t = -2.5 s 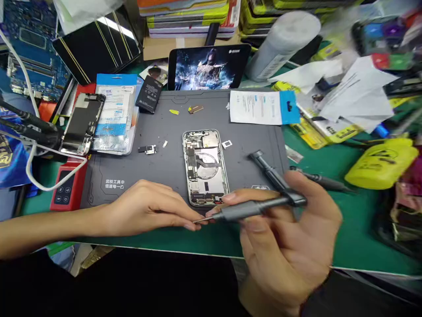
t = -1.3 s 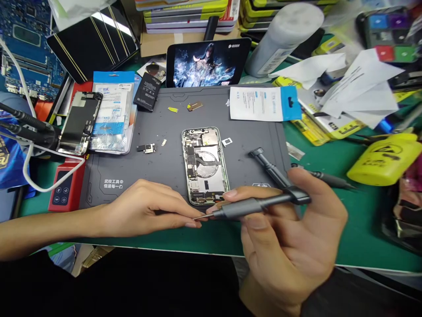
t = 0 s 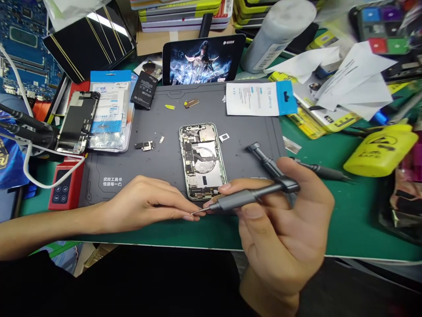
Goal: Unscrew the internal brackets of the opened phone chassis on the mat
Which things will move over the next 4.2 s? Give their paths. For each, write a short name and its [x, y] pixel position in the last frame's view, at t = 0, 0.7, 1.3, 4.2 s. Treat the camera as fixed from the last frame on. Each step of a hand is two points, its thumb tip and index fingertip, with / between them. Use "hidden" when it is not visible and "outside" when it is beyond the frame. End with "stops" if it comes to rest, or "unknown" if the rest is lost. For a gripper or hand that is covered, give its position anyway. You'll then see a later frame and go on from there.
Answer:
left hand: [192, 223]/[209, 221] [192, 218]/[209, 218] [192, 219]/[208, 219] [180, 199]/[176, 199]

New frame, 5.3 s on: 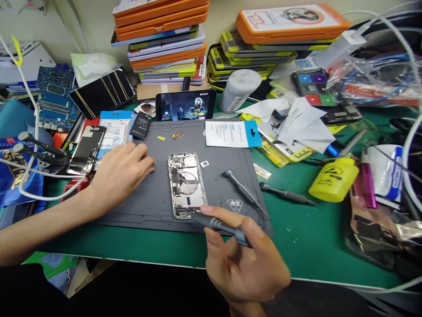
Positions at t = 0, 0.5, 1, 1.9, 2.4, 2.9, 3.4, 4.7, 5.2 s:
gray precision screwdriver: [220, 226] [243, 230] [246, 241] [246, 233] [180, 198] [153, 174] [155, 171] [212, 205] [211, 204]
left hand: [151, 166]/[146, 163] [154, 168]/[150, 170] [175, 194]/[169, 201] [172, 202]/[176, 197] [162, 212]/[169, 219] [159, 223]/[159, 244] [163, 217]/[162, 236] [175, 226]/[182, 220] [174, 229]/[183, 220]
right hand: [204, 221]/[238, 217] [226, 232]/[288, 225] [223, 243]/[282, 231] [226, 233]/[276, 221] [186, 210]/[174, 215] [166, 188]/[150, 187] [167, 185]/[149, 184] [203, 208]/[227, 176] [206, 207]/[224, 176]

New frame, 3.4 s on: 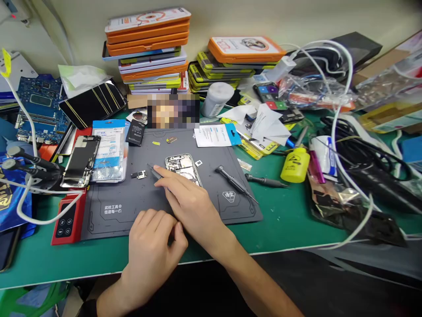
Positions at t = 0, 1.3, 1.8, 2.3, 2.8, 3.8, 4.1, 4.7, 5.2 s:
gray precision screwdriver: [158, 175] [218, 199] [216, 199] [218, 198] [217, 200] [217, 200] [218, 201] [228, 196] [211, 192]
left hand: [173, 219]/[174, 238] [186, 226]/[192, 218] [186, 229]/[194, 218] [187, 227]/[196, 217] [188, 227]/[198, 220] [190, 230]/[201, 221] [186, 228]/[199, 217] [176, 208]/[182, 198] [175, 209]/[181, 198]
right hand: [172, 187]/[155, 189] [210, 203]/[226, 171] [214, 201]/[222, 172] [215, 202]/[225, 172] [215, 202]/[222, 172] [217, 201]/[222, 173] [219, 201]/[221, 172] [206, 204]/[229, 178] [199, 197]/[217, 170]

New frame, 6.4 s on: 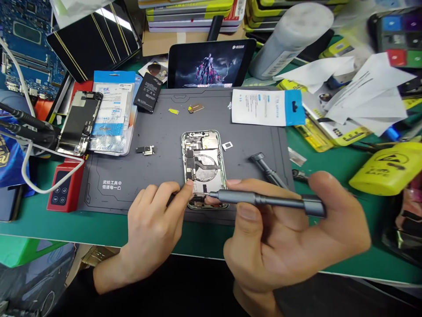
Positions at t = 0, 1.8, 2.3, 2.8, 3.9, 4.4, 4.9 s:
gray precision screwdriver: [262, 200] hidden [249, 214] hidden [252, 200] [253, 200] [251, 203]

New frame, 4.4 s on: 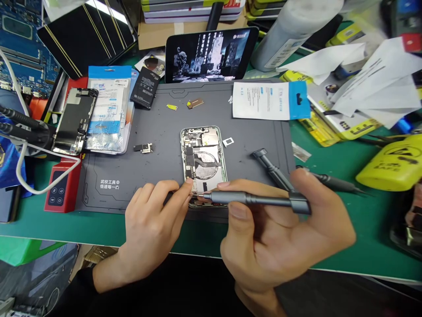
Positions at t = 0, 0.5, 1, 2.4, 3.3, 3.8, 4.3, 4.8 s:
gray precision screwdriver: [255, 199] [253, 202] [254, 202] [262, 204] stops
right hand: [218, 201]/[296, 173] [221, 204]/[297, 171] [226, 203]/[297, 170] [228, 204]/[304, 167] [227, 203]/[308, 165] [222, 203]/[304, 170] [230, 202]/[305, 166] [227, 204]/[310, 168]

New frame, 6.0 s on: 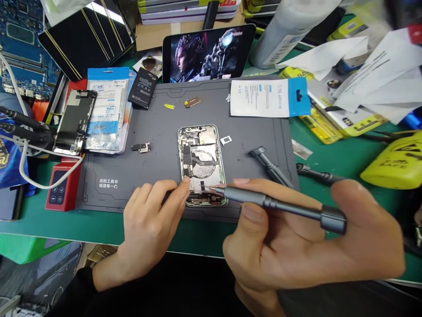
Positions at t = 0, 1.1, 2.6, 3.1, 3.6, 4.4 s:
gray precision screwdriver: [276, 204] [227, 188] [200, 173] [207, 180] [203, 184] [186, 175]
left hand: [179, 194]/[186, 181] [179, 194]/[187, 180] [177, 192]/[185, 185] [179, 194]/[184, 190] [178, 193]/[178, 189] [175, 190]/[179, 183]
right hand: [228, 199]/[345, 181] [207, 187]/[250, 166] [216, 178]/[193, 145] [221, 183]/[202, 154] [220, 187]/[191, 158] [207, 174]/[172, 157]

